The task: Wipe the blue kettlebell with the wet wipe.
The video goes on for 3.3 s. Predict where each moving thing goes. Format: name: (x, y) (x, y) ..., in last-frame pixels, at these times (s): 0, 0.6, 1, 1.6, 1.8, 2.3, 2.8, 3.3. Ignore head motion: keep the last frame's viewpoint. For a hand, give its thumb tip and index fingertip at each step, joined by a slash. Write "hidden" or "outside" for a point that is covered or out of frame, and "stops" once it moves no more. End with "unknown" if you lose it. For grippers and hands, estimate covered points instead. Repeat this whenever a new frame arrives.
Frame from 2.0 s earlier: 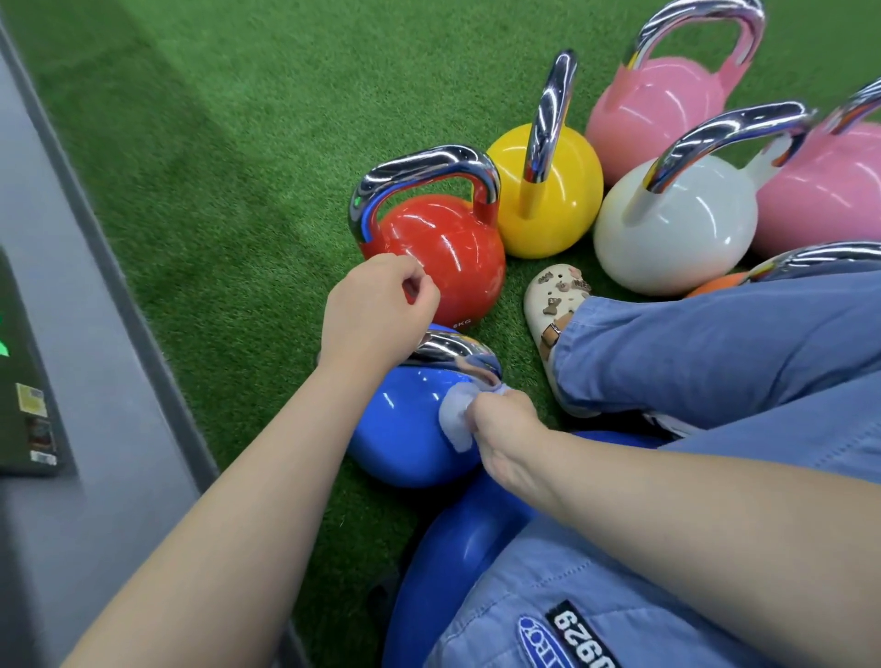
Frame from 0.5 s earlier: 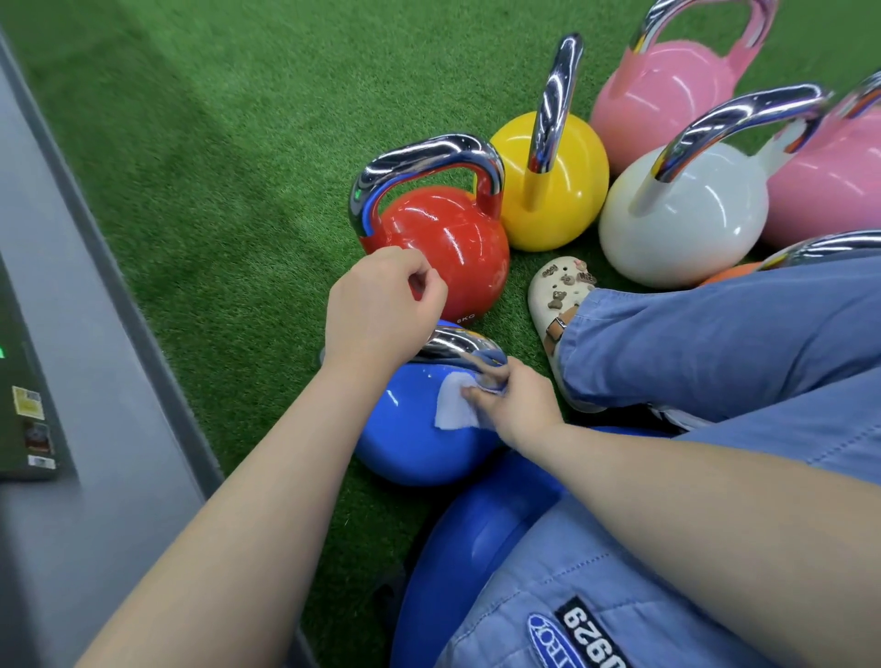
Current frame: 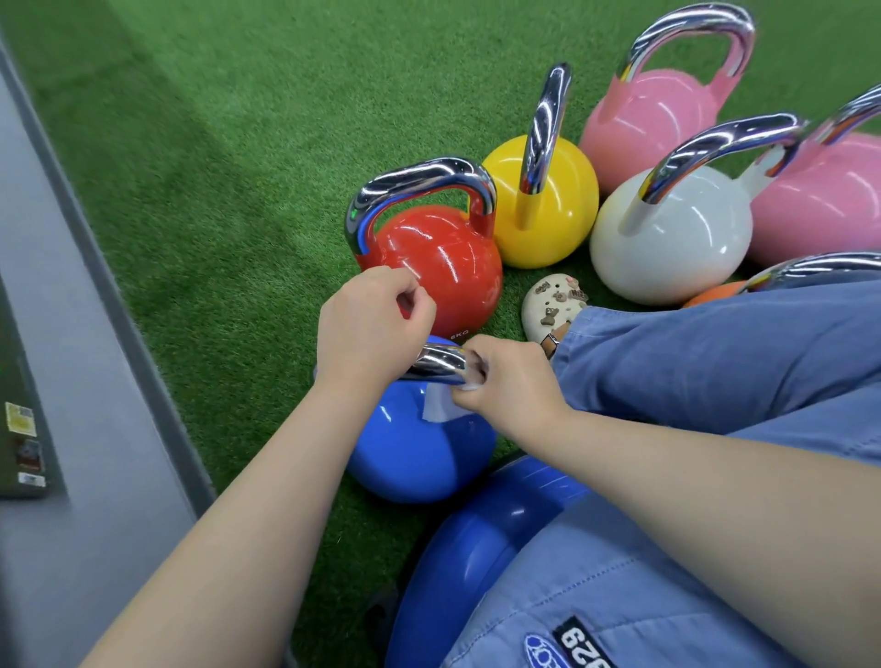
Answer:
white wet wipe: (443, 401) (454, 408) (442, 391) (496, 396) (480, 375) (429, 363) (463, 369) (399, 348)
left hand: (415, 287)/(414, 304) (412, 287)/(409, 307) (410, 277)/(404, 303) (544, 433)/(526, 399) (523, 413)/(493, 370) (420, 365)/(442, 362) (479, 372)/(480, 361) (372, 347)/(387, 345)
right hand: (459, 384)/(474, 380) (452, 385)/(473, 388) (422, 382)/(434, 367) (426, 346)/(432, 383) (457, 315)/(436, 355) (440, 336)/(417, 369) (477, 353)/(469, 382) (429, 366)/(417, 321)

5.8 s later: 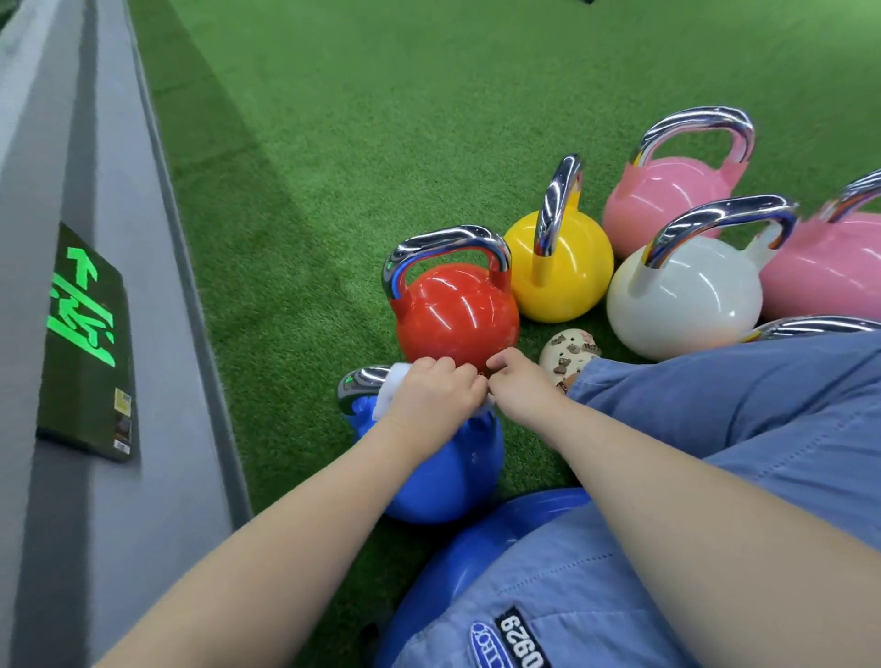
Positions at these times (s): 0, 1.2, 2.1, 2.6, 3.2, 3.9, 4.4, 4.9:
white wet wipe: (392, 387) (357, 414) (421, 421) (460, 425) (481, 431) (494, 439) (627, 247) outside
left hand: (458, 391)/(459, 399) (378, 403)/(370, 405) (498, 448)/(467, 406) (491, 449)/(475, 443) (472, 532)/(455, 450) (489, 473)/(474, 426) (633, 276)/(644, 276) outside
right hand: (497, 377)/(484, 360) (492, 354)/(488, 375) (522, 332)/(512, 356) (497, 375)/(502, 399) (490, 383)/(471, 417) (493, 392)/(474, 420) (610, 264)/(615, 245) unknown

